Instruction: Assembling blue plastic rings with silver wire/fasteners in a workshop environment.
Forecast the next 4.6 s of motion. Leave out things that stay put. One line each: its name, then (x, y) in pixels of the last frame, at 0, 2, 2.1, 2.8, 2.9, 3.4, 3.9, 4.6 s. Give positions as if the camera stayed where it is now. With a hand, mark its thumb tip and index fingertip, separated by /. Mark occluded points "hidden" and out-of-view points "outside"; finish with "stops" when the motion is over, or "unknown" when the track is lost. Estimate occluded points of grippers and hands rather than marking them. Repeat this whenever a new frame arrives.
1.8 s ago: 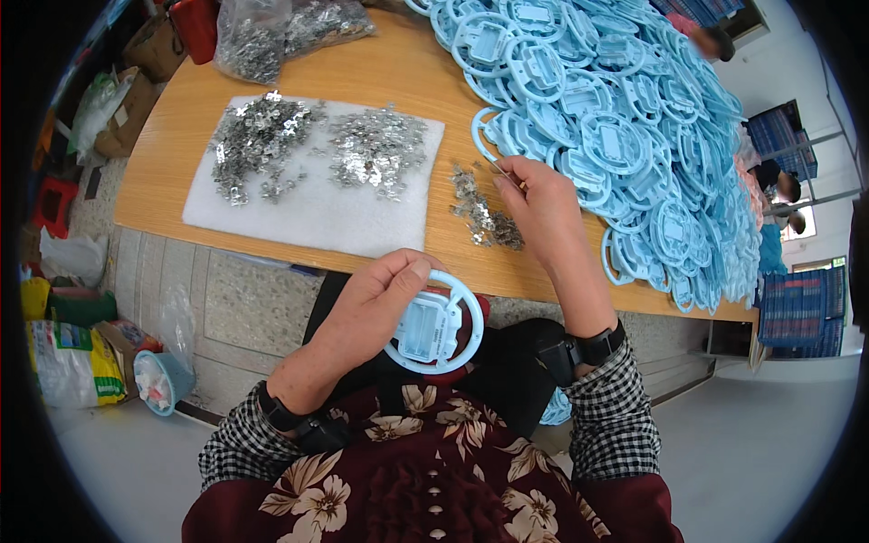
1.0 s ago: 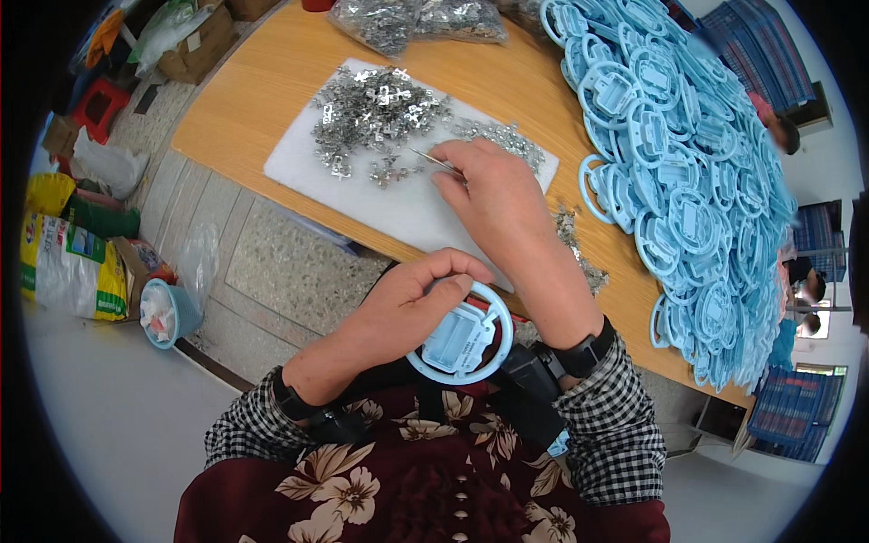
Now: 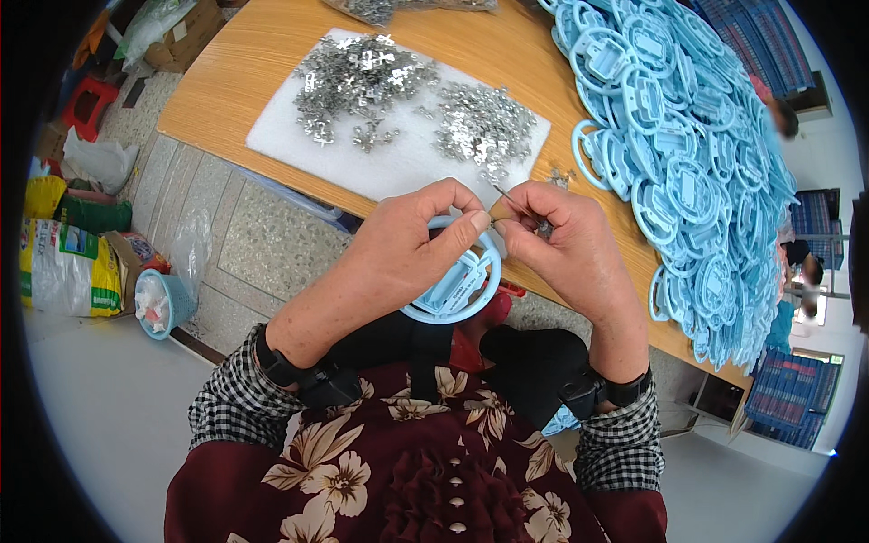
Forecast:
light blue plastic steering-wheel ring: (448, 271) (526, 255) (525, 262) (512, 283) (512, 282) (513, 280) stops
small thin screwdriver: (521, 209) (595, 278) (596, 278) (593, 288) (591, 287) (565, 275) (551, 275) (556, 272)
small silver metal contact clip: (492, 224) (555, 298) (556, 299) (553, 279) (550, 275) hidden hidden hidden
left hand: (479, 221)/(474, 228) (495, 230)/(505, 208) (494, 234)/(503, 208) (525, 275)/(524, 242) (526, 274)/(526, 241) (523, 269)/(521, 241) (528, 266)/(527, 245) (524, 263)/(517, 229)
right hand: (505, 230)/(507, 222) (560, 297)/(561, 295) (561, 299)/(562, 296) (560, 289)/(567, 288) (557, 287)/(567, 286) (555, 293)/(559, 265) (562, 297)/(561, 274) (567, 300)/(564, 276)

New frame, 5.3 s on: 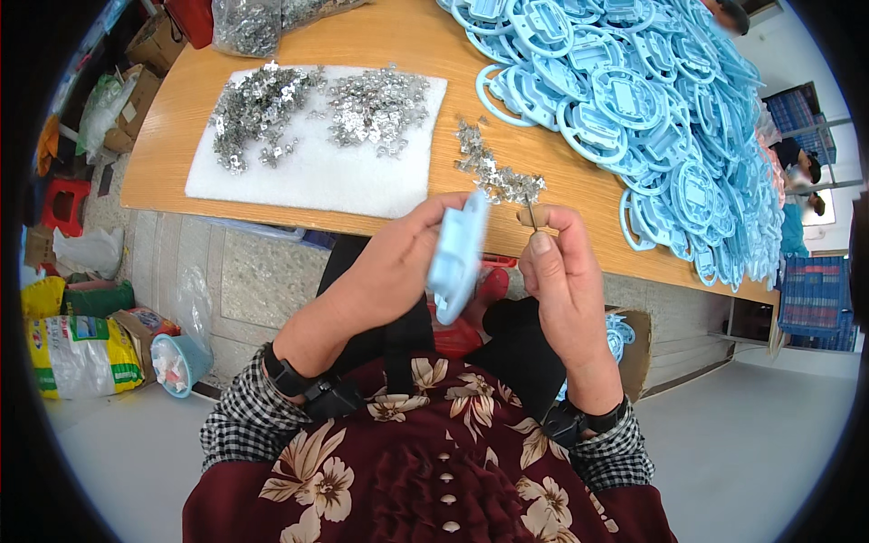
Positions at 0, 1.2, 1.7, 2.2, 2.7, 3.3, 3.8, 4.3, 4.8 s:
light blue plastic steering-wheel ring: (458, 255) (451, 276) (454, 292) (463, 288) (467, 295) (462, 294) (468, 268) (470, 268) (469, 284)
small thin screwdriver: (534, 224) hidden (558, 153) (571, 172) (562, 189) (547, 216) (538, 239) stops
small silver metal contact clip: hidden hidden (535, 168) (545, 177) (507, 228) (509, 246) (503, 249) hidden hidden
left hand: (454, 231)/(468, 204) (458, 243)/(470, 233) (460, 256)/(474, 255) (474, 243)/(484, 242) (497, 240)/(502, 250) (490, 252)/(490, 258) (457, 215)/(480, 213) (460, 217)/(478, 215) (459, 242)/(480, 219)
right hand: (539, 237)/(520, 232) (531, 230)/(527, 225) (542, 163)/(550, 164) (549, 179)/(559, 172) (522, 241)/(528, 227) (525, 245)/(520, 250) (505, 258)/(516, 257) (508, 277)/(506, 253) (517, 253)/(501, 264)

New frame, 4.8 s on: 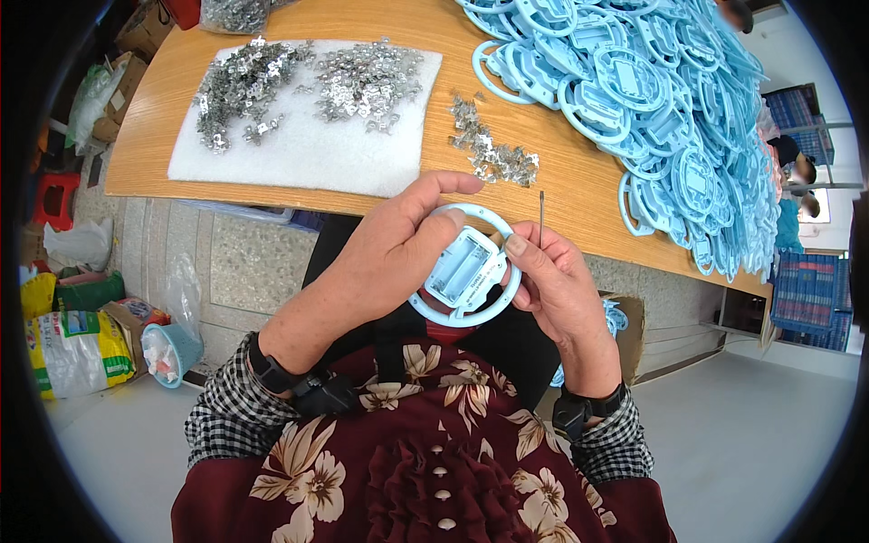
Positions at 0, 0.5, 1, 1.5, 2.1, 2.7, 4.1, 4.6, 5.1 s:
light blue plastic steering-wheel ring: (463, 267) (417, 193) (411, 199) (427, 219) (445, 239) (410, 238) (389, 257) (392, 221) (389, 225)
small thin screwdriver: (540, 225) (490, 199) (439, 175) (484, 169) (509, 188) (485, 192) (451, 147) (445, 188) (394, 210)
small silver metal contact clip: hidden hidden hidden hidden hidden hidden (410, 170) (403, 191) hidden
left hand: (452, 222)/(475, 198) (407, 175)/(404, 140) (406, 175)/(397, 145) (416, 189)/(423, 158) (422, 202)/(441, 159) (426, 198)/(456, 212) (395, 175)/(404, 188) (370, 158)/(384, 157) (377, 158)/(392, 163)
right hand: (515, 235)/(497, 246) (512, 206)/(507, 200) (463, 206)/(452, 178) (474, 184)/(462, 193) (486, 205)/(474, 206) (442, 216)/(454, 203) (421, 171)/(422, 173) (412, 198)/(419, 186) (414, 213)/(398, 189)

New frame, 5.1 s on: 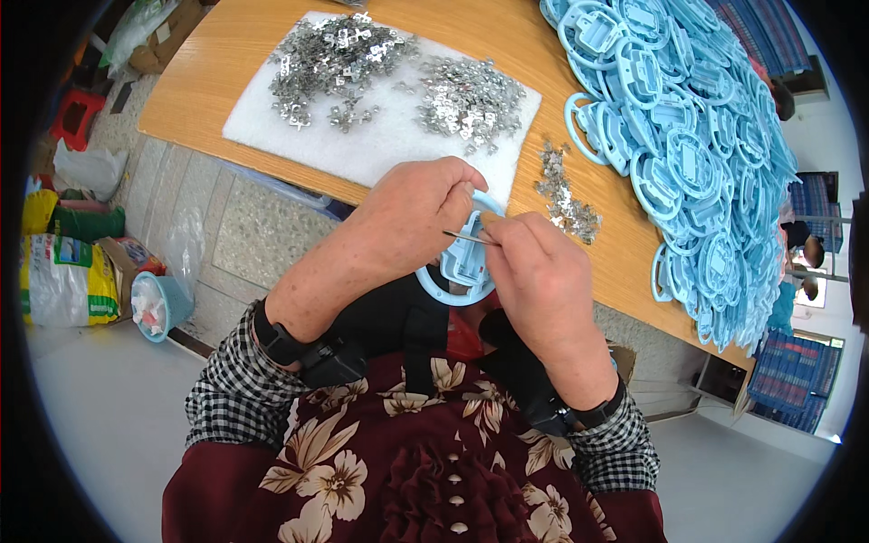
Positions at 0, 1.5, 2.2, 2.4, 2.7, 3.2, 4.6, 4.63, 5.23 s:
light blue plastic steering-wheel ring: (463, 251) (471, 248) (511, 288) (520, 299) (487, 273) (493, 273) hidden hidden hidden
light blue plastic steering-wheel ring: hidden hidden hidden hidden hidden hidden outside outside (637, 160)
small thin screwdriver: (478, 240) hidden (569, 251) (571, 255) (554, 273) (566, 262) hidden hidden (642, 314)
left hand: (470, 184)/(476, 189) (469, 181)/(472, 185) (500, 236)/(518, 228) (506, 263)/(532, 234) (506, 240)/(525, 254) (512, 250)/(539, 259) (576, 55)/(591, 3) (575, 55)/(588, 2) (604, 175)/(637, 85)
right hand: (494, 247)/(489, 223) (524, 241)/(524, 235) (565, 267)/(545, 278) (571, 276)/(549, 290) (526, 283)/(525, 281) (545, 277)/(536, 278) (615, 370)/(609, 372) (616, 370)/(610, 372) (627, 315)/(613, 302)

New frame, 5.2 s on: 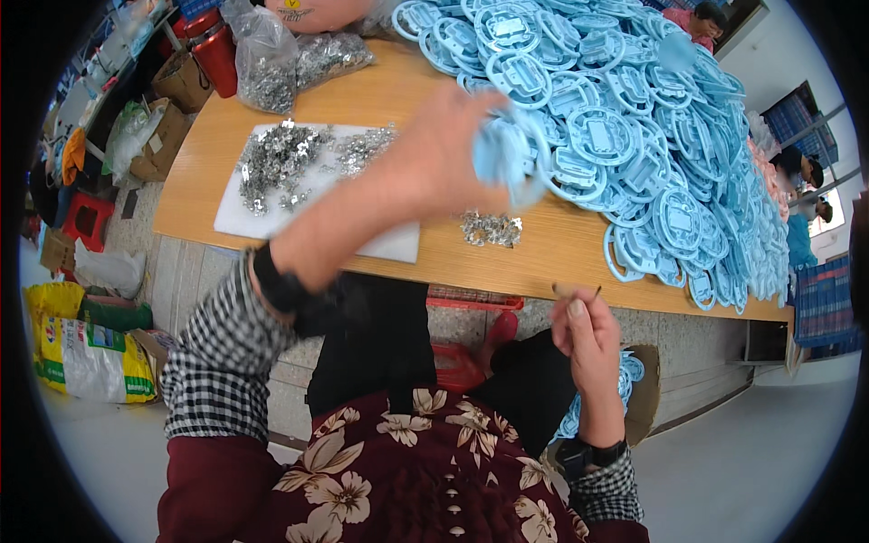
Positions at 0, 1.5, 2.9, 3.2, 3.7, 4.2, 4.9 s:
light blue plastic steering-wheel ring: (511, 155) (445, 257) (308, 296) (310, 292) (316, 285) (312, 278) (373, 270)
small thin screwdriver: (593, 297) (523, 256) (345, 194) (355, 179) (355, 171) (362, 193) (432, 243)
small silver metal contact clip: hidden hidden (330, 205) (332, 188) (329, 185) (329, 211) (410, 247)
left hand: (490, 181)/(491, 91) (407, 238)/(425, 231) (315, 248)/(332, 255) (311, 238)/(333, 243) (311, 221)/(336, 218) (318, 217)/(330, 227) (361, 226)/(382, 222)
right hand: (574, 303)/(560, 295) (492, 270)/(480, 268) (339, 200)/(333, 186) (341, 193)/(338, 171) (337, 196)/(337, 176) (343, 218)/(348, 204) (416, 254)/(421, 242)

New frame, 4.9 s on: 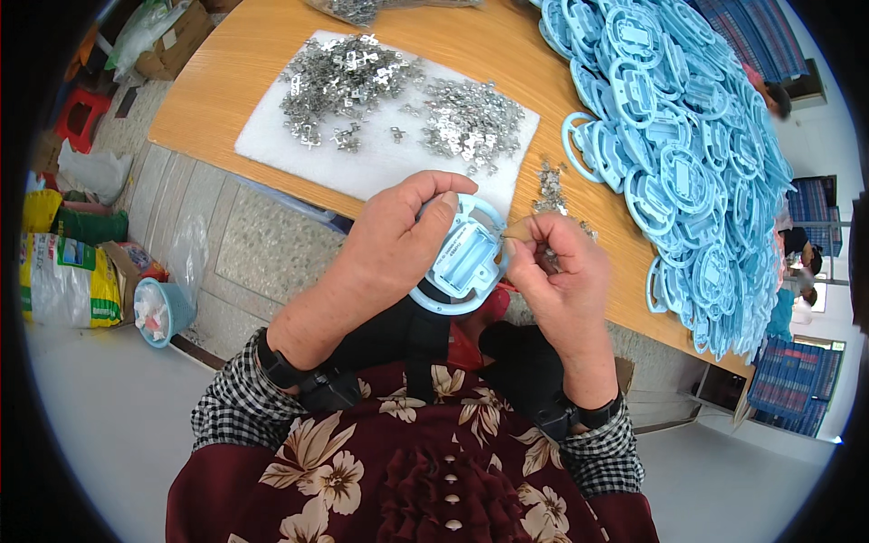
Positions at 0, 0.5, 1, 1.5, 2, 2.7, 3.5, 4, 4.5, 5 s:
light blue plastic steering-wheel ring: (460, 257) (471, 265) (473, 267) (475, 269) (501, 297) (482, 282) (475, 265) (480, 269) (487, 268) (550, 295)
small thin screwdriver: (531, 243) (504, 255) (512, 244) (543, 275) (567, 267) (555, 260) (536, 265) (546, 271) (555, 277) (607, 304)
left hand: (451, 198)/(470, 197) (466, 209)/(479, 205) (468, 211)/(480, 209) (467, 210)/(486, 209) (492, 269)/(517, 234) (500, 240)/(521, 257) (493, 243)/(520, 227) (508, 248)/(531, 227) (513, 242)/(532, 227) (515, 284)/(519, 257)
right hand: (510, 250)/(517, 237) (513, 264)/(516, 253) (512, 263)/(517, 252) (520, 276)/(529, 243) (538, 269)/(519, 269) (510, 266)/(521, 240) (534, 277)/(536, 254) (516, 290)/(518, 263) (550, 293)/(567, 272) (592, 316)/(580, 304)

